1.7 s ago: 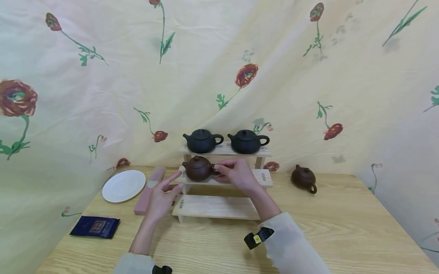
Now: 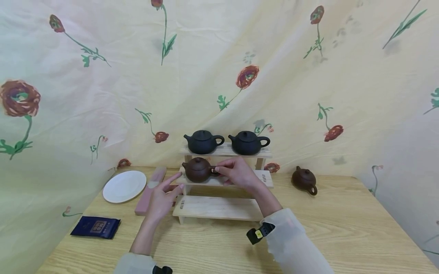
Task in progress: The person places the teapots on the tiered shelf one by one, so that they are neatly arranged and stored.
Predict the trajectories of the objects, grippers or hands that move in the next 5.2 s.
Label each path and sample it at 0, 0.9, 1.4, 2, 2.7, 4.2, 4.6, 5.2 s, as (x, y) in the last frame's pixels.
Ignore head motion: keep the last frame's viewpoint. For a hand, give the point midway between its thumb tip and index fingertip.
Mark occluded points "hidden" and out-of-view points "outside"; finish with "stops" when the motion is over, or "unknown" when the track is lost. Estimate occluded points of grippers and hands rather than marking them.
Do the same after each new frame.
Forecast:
right hand: (222, 169) (236, 166) (263, 165) (299, 166) (319, 175) (322, 188) stops

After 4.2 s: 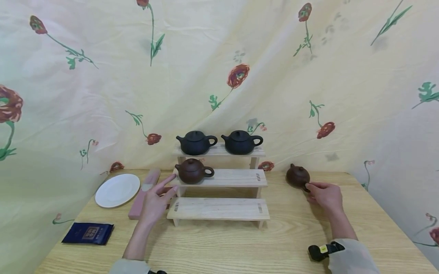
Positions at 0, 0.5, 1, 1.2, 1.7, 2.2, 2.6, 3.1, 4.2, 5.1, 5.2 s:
brown clay teapot: (298, 177) (298, 177) (299, 177) (299, 178) (299, 177) (300, 173) (297, 174) (295, 172) (268, 173) (247, 171) (245, 171)
right hand: (316, 185) (316, 184) (317, 185) (318, 185) (320, 185) (321, 180) (322, 180) (321, 176) (295, 172) (272, 168) (269, 168)

